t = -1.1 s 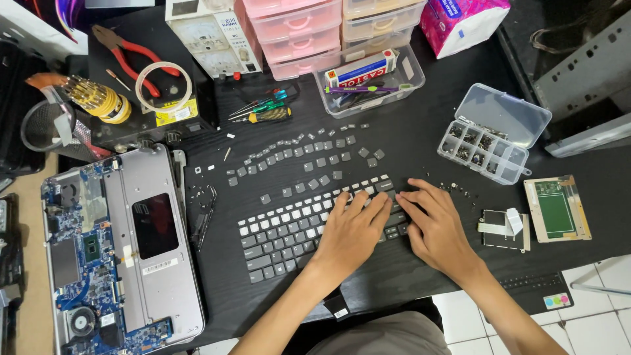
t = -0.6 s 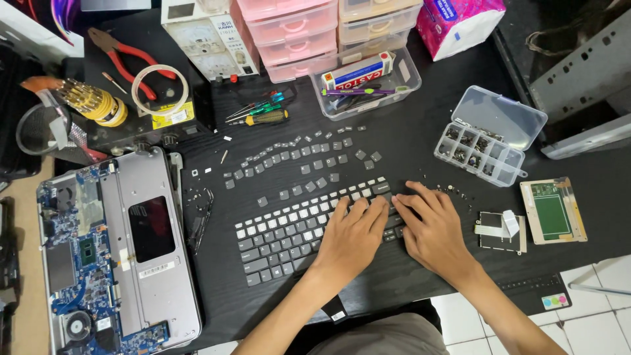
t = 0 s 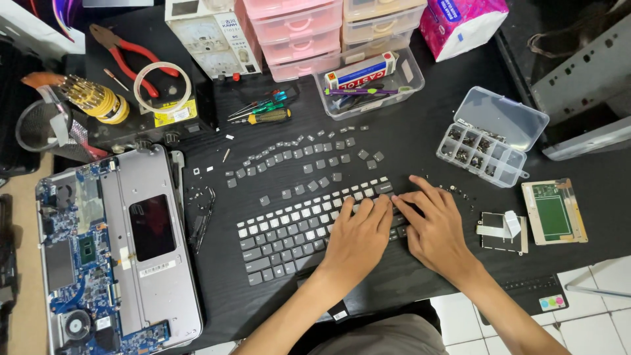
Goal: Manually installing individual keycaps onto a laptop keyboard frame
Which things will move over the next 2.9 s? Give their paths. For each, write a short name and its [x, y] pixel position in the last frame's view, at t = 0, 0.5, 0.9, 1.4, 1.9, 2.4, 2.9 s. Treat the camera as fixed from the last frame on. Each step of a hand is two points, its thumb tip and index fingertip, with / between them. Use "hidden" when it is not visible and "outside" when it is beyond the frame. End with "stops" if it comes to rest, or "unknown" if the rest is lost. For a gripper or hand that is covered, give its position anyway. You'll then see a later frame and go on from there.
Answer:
left hand: [384, 218]/[390, 207] [379, 207]/[388, 197] [375, 212]/[388, 193] [380, 219]/[390, 205] [383, 219]/[392, 204] [371, 219]/[391, 202] [368, 217]/[394, 198]
right hand: [413, 216]/[392, 199] [414, 218]/[394, 201] [415, 216]/[393, 199] [416, 219]/[394, 201] [417, 216]/[396, 203] [419, 216]/[397, 205] [418, 218]/[397, 214]

